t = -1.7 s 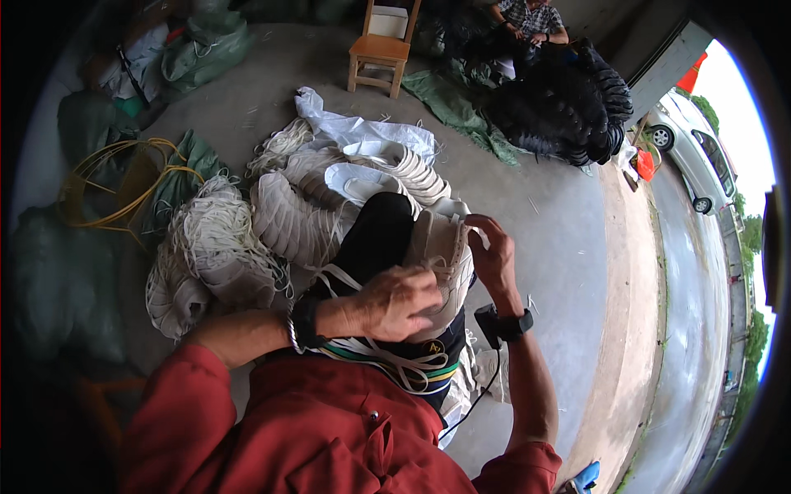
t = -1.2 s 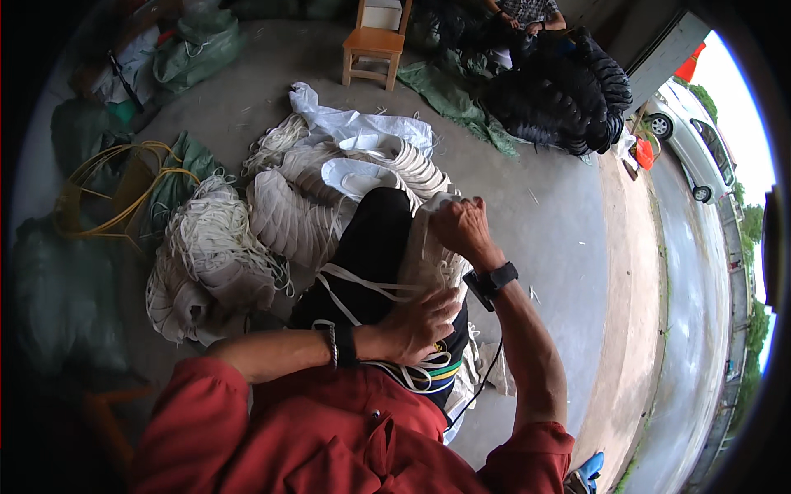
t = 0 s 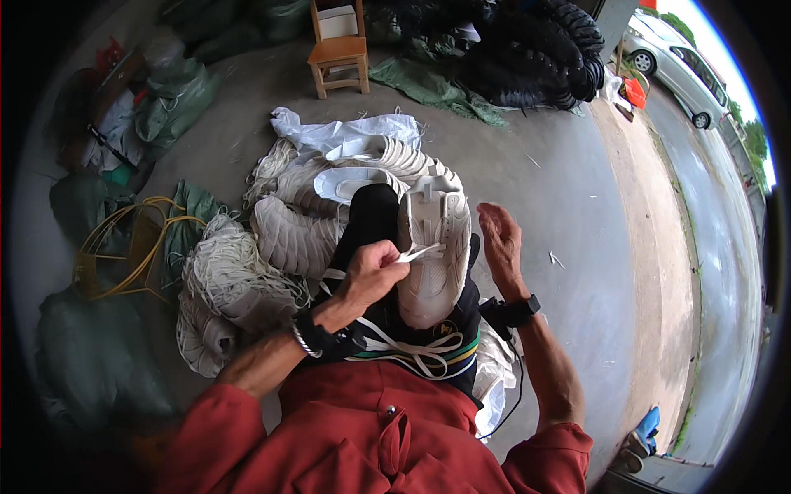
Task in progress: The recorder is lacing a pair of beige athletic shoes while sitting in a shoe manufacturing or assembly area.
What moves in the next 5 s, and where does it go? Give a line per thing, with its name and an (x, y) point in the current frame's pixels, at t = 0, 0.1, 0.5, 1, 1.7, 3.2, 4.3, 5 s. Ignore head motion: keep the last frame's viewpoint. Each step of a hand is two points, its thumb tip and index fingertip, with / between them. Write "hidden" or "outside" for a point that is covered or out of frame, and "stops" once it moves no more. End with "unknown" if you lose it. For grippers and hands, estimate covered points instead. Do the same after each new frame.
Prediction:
flat white shoelace: (414, 253) (403, 252) (342, 217) (418, 240) (417, 242) (296, 215) (405, 242) (423, 246)
left hand: (405, 265)/(397, 270) (390, 271)/(386, 275) (260, 190)/(258, 212) (411, 251)/(411, 243) (408, 251)/(410, 244) (223, 158)/(238, 148) (247, 212)/(252, 215) (171, 279)/(175, 278)
right hand: (484, 213)/(482, 206) (471, 244)/(466, 238) (440, 263)/(438, 255) (442, 245)/(442, 243) (441, 246)/(442, 243) (421, 284)/(406, 282) (657, 234)/(653, 229) (670, 326)/(666, 325)

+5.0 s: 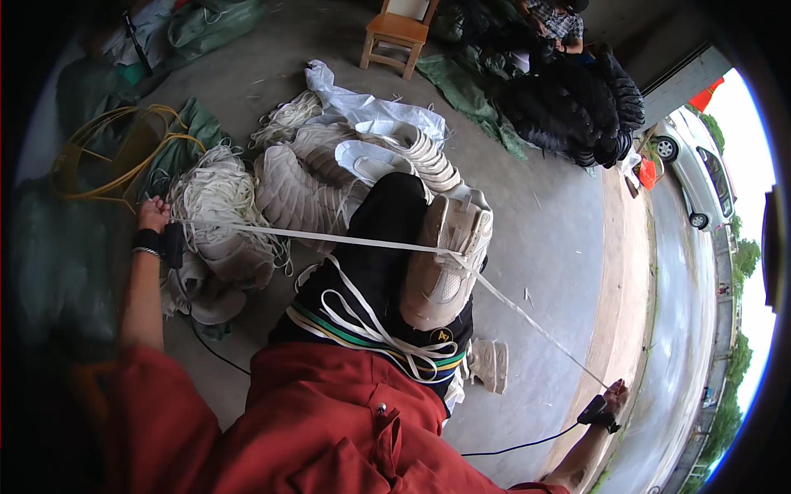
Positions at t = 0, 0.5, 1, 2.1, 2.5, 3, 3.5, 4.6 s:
flat white shoelace: (445, 253) (458, 253) (455, 254) (448, 254) (449, 244) (430, 230) (411, 234) (442, 243)
left hand: (151, 198)/(156, 198) (420, 230)/(415, 231) (426, 237)/(421, 236) (425, 235)/(421, 234) (433, 230)/(432, 228) (418, 232)/(443, 219) (410, 231)/(422, 223) (442, 240)/(430, 241)
right hand: (617, 387)/(613, 386) (601, 397)/(599, 392) (555, 348)/(553, 352) (477, 255)/(470, 267) (472, 249)/(478, 256) (438, 219)/(447, 211) (410, 224)/(419, 206) (458, 247)/(456, 246)

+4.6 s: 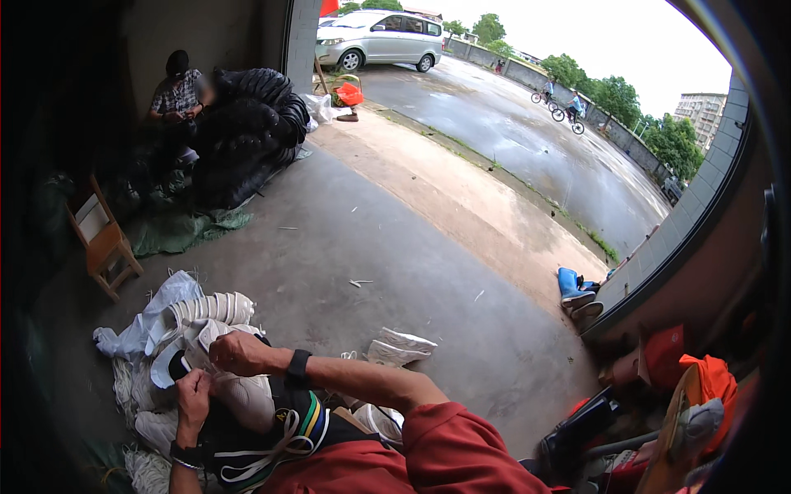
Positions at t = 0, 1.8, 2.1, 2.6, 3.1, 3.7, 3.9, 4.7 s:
flat white shoelace: (213, 374) (232, 373) (231, 376) (202, 372) (194, 402) (200, 379) (202, 399) (218, 366)
left hand: (208, 374)/(210, 381) (219, 362)/(219, 359) (222, 363)/(221, 359) (181, 372)/(181, 374) (166, 416)/(168, 417) (150, 406)/(154, 405) (153, 399)/(156, 396) (162, 383)/(164, 376)
right hand: (221, 364)/(221, 364) (229, 355)/(227, 353) (228, 355)/(225, 355) (230, 358)/(224, 357) (210, 383)/(212, 379) (201, 422)/(206, 415) (186, 357)/(195, 369) (245, 285)/(242, 293)

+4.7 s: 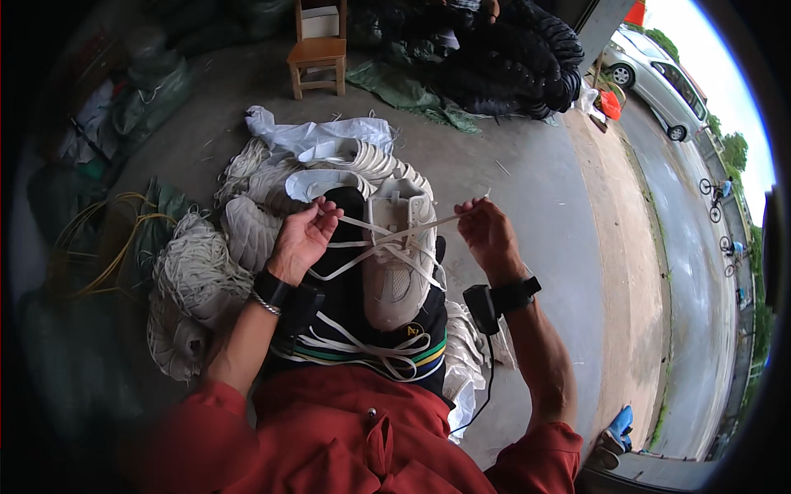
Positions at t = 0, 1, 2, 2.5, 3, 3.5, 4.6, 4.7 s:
flat white shoelace: (393, 238) (394, 248) (388, 248) (390, 244) (383, 241) (387, 238) (374, 241) (375, 243)
left hand: (314, 204)/(321, 200) (366, 257)/(363, 248) (349, 255)/(352, 253) (343, 239)/(355, 228) (325, 229)/(318, 238) (295, 223)/(293, 228) (369, 242)/(362, 233) (372, 242)/(365, 232)
right hand: (485, 199)/(478, 203) (454, 236)/(445, 239) (420, 242)/(425, 252) (429, 232)/(423, 226) (428, 232)/(429, 226) (484, 225)/(487, 224) (379, 244)/(391, 236) (381, 247)/(393, 237)

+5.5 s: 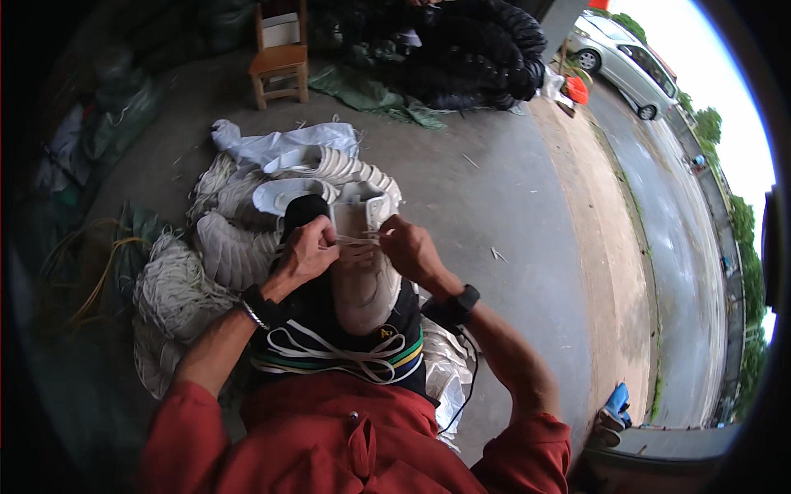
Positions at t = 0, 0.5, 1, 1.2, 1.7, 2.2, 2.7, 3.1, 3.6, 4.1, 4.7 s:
flat white shoelace: (357, 241) (371, 243) (403, 244) (400, 238) (382, 245) (355, 248) (355, 247) (356, 245) (343, 252) (366, 246) (373, 246)
left hand: (330, 247)/(324, 239) (308, 216)/(315, 215) (319, 238)/(324, 247) (326, 244)/(329, 254) (327, 242)/(324, 247) (325, 242)/(321, 246) (329, 239)/(325, 238) (328, 242)/(332, 224) (325, 240)/(322, 230) (364, 230)/(365, 232) (369, 249)/(365, 250)
right hand: (381, 237)/(382, 228) (514, 204)/(509, 201) (684, 260)/(683, 259) (630, 282)/(630, 285) (544, 269)/(547, 279) (388, 238)/(386, 248) (381, 231)/(391, 233) (374, 216)/(378, 217) (334, 239)/(328, 217) (385, 230)/(382, 220) (387, 235)/(377, 224)

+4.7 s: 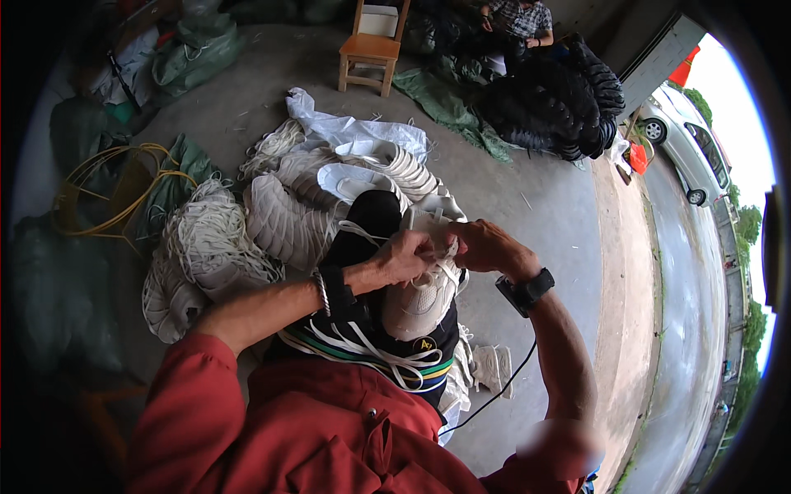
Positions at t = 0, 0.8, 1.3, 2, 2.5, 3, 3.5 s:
flat white shoelace: (442, 259) (442, 265) (413, 247) (433, 265) (434, 261) (430, 254) (420, 252)
left hand: (439, 261)/(434, 261) (445, 254)/(446, 254) (377, 231)/(374, 234) (418, 238)/(415, 231) (415, 235)/(413, 232) (406, 237)/(407, 233) (366, 298)/(370, 280)
right hand: (457, 253)/(451, 240) (455, 255)/(456, 246) (435, 233)/(434, 227) (449, 235)/(447, 229) (443, 244)/(439, 233) (446, 231)/(443, 226) (348, 243)/(346, 235)

